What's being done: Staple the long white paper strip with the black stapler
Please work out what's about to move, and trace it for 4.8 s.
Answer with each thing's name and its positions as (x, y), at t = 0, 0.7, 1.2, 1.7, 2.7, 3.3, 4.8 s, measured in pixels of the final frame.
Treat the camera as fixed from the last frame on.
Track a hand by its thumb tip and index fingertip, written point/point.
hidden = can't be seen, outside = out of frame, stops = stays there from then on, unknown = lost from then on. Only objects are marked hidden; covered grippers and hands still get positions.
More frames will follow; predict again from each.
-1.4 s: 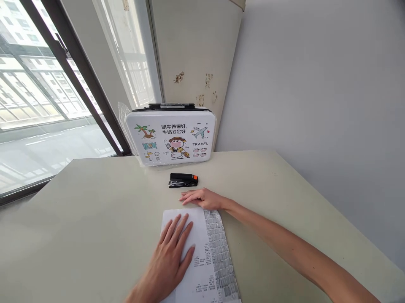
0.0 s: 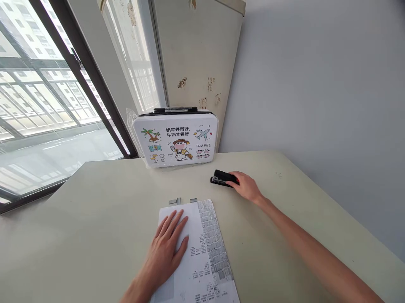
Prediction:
black stapler with orange button: (224, 178) (248, 221) (247, 220) (247, 221) (250, 221) stops
silver staple strip: (194, 200) (194, 200) hidden hidden (197, 225) (212, 220) (224, 221)
left hand: (186, 238)/(190, 216) (186, 222)/(188, 209) (199, 193)/(197, 194) (230, 215)/(225, 215) (201, 220)/(207, 213) (214, 215)/(214, 227) (224, 222)/(225, 223)
right hand: (227, 181)/(226, 176) (262, 213)/(250, 212) (263, 210)/(250, 207) (261, 211)/(250, 209) (253, 224)/(250, 217) stops

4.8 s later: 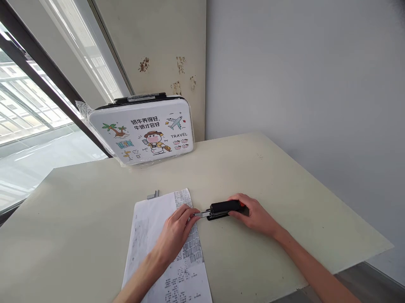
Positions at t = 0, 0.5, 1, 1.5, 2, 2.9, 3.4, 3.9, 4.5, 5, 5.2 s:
black stapler with orange button: (227, 209) (227, 209) (227, 209) (226, 211) (228, 210) (233, 238) (232, 238) (222, 245) (221, 247) (229, 241) (248, 230)
long white printed paper: (166, 246) (166, 246) (166, 246) (166, 246) (166, 246) (163, 261) (184, 245) stops
left hand: (198, 216)/(201, 216) (197, 215)/(200, 214) (199, 217)/(201, 214) (204, 219)/(206, 218) (214, 213)/(209, 208) outside/(197, 301) (186, 301)/(219, 281) (194, 295)/(225, 277) (199, 293)/(225, 276) stops
right hand: (229, 211)/(228, 205) (229, 211)/(228, 205) (229, 212)/(228, 206) (230, 212)/(226, 206) (232, 210)/(227, 205) (237, 240)/(231, 231) (231, 227)/(224, 219) (206, 225)/(201, 213) stops

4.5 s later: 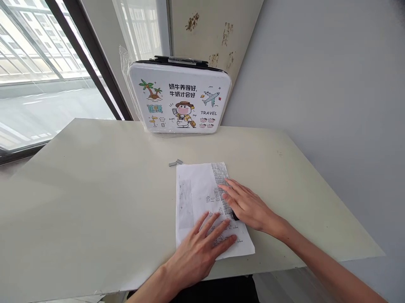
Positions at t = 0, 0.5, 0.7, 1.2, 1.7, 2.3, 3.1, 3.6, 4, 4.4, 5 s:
black stapler with orange button: (236, 216) (243, 213) (263, 208) (242, 213) (285, 204) (291, 184) (212, 174) (211, 174) (211, 175) (206, 175) (209, 173)
long white printed paper: (208, 206) (208, 206) (208, 206) (208, 206) (222, 203) (282, 169) (283, 181) stops
left hand: (211, 247)/(238, 239) (212, 247)/(237, 238) (212, 247)/(236, 238) (206, 264)/(219, 236) (207, 255)/(222, 234) (287, 214)/(290, 202) (186, 164)/(184, 176) (169, 158)/(173, 164) (170, 157)/(175, 162) (173, 160)/(185, 162) (177, 164)/(184, 164)
right hand: (225, 197)/(218, 186) (223, 197)/(218, 186) (222, 198)/(216, 185) (236, 207)/(226, 193) (290, 210)/(287, 200) (295, 189)/(294, 183) (213, 174)/(208, 168) (227, 164)/(218, 166) (213, 176)/(212, 173) (215, 181)/(205, 177) (218, 179)/(206, 176)

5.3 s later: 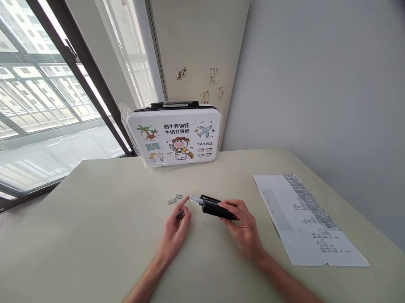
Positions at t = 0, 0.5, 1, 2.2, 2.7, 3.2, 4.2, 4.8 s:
black stapler with orange button: (217, 209) (209, 200) (188, 185) (193, 184) stops
long white printed paper: (302, 217) (302, 217) (302, 217) (302, 217) (302, 215) (279, 232) (188, 256) (186, 259)
silver staple strip: (180, 215) (181, 218) (183, 216) (339, 208) (344, 214) stops
left hand: (190, 212)/(192, 198) (184, 208)/(189, 202) (177, 202)/(190, 201) (192, 208)/(198, 208) (192, 209)/(198, 209) (194, 210)/(202, 213) (171, 217)/(176, 208) (153, 204)/(151, 212)
right hand: (223, 215)/(218, 206) (210, 203)/(208, 192) (191, 203)/(187, 195) (341, 208)/(336, 209) (325, 209)/(319, 199) (273, 232)/(269, 209) (247, 206)/(242, 207) (248, 205)/(242, 207)

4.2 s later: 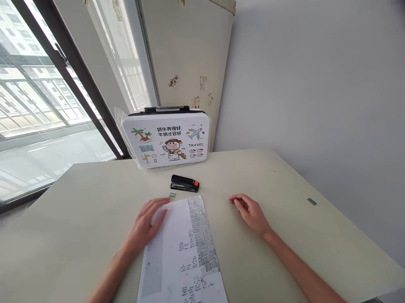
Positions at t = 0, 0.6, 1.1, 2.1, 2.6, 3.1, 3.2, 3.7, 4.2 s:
black stapler with orange button: (185, 183) (185, 183) (185, 183) (185, 183) (184, 184) (214, 185) (223, 194) (238, 220) (239, 219)
left hand: (165, 213)/(170, 206) (148, 203)/(146, 211) (150, 204)/(148, 209) (153, 208)/(147, 216) (156, 212)/(147, 218) (157, 213)/(147, 218) (157, 213)/(147, 218) (159, 210)/(151, 215) (226, 229)/(221, 219)
right hand: (234, 200)/(231, 202) (235, 200)/(231, 202) (234, 200)/(231, 202) (234, 200)/(230, 202) (191, 188)/(191, 180) (217, 188)/(218, 185) (226, 195)/(225, 191) (252, 216)/(243, 214) (255, 210)/(244, 208)

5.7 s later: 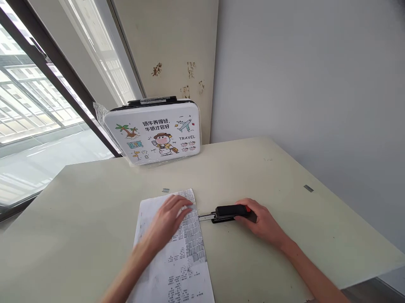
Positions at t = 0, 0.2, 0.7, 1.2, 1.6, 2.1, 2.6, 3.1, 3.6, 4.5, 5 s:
black stapler with orange button: (232, 213) (232, 213) (232, 213) (232, 213) (232, 213) (232, 213) (233, 223) (237, 243) (237, 245) (226, 251) (225, 252)
left hand: (190, 209)/(192, 207) (206, 218)/(208, 217) (209, 219)/(209, 218) (201, 220)/(202, 219) (218, 217)/(214, 217) (216, 219)/(212, 209) outside/(193, 271) outside/(208, 294) (196, 297)/(232, 276) (209, 297)/(235, 273) (210, 298)/(235, 274)
right hand: (236, 215)/(235, 209) (236, 215)/(235, 208) (236, 215)/(235, 208) (237, 215)/(234, 208) (236, 215)/(233, 209) (236, 215)/(233, 210) (236, 225)/(234, 218) (242, 246)/(238, 236) (241, 234)/(232, 223) (211, 230)/(207, 218) (211, 231)/(208, 219)

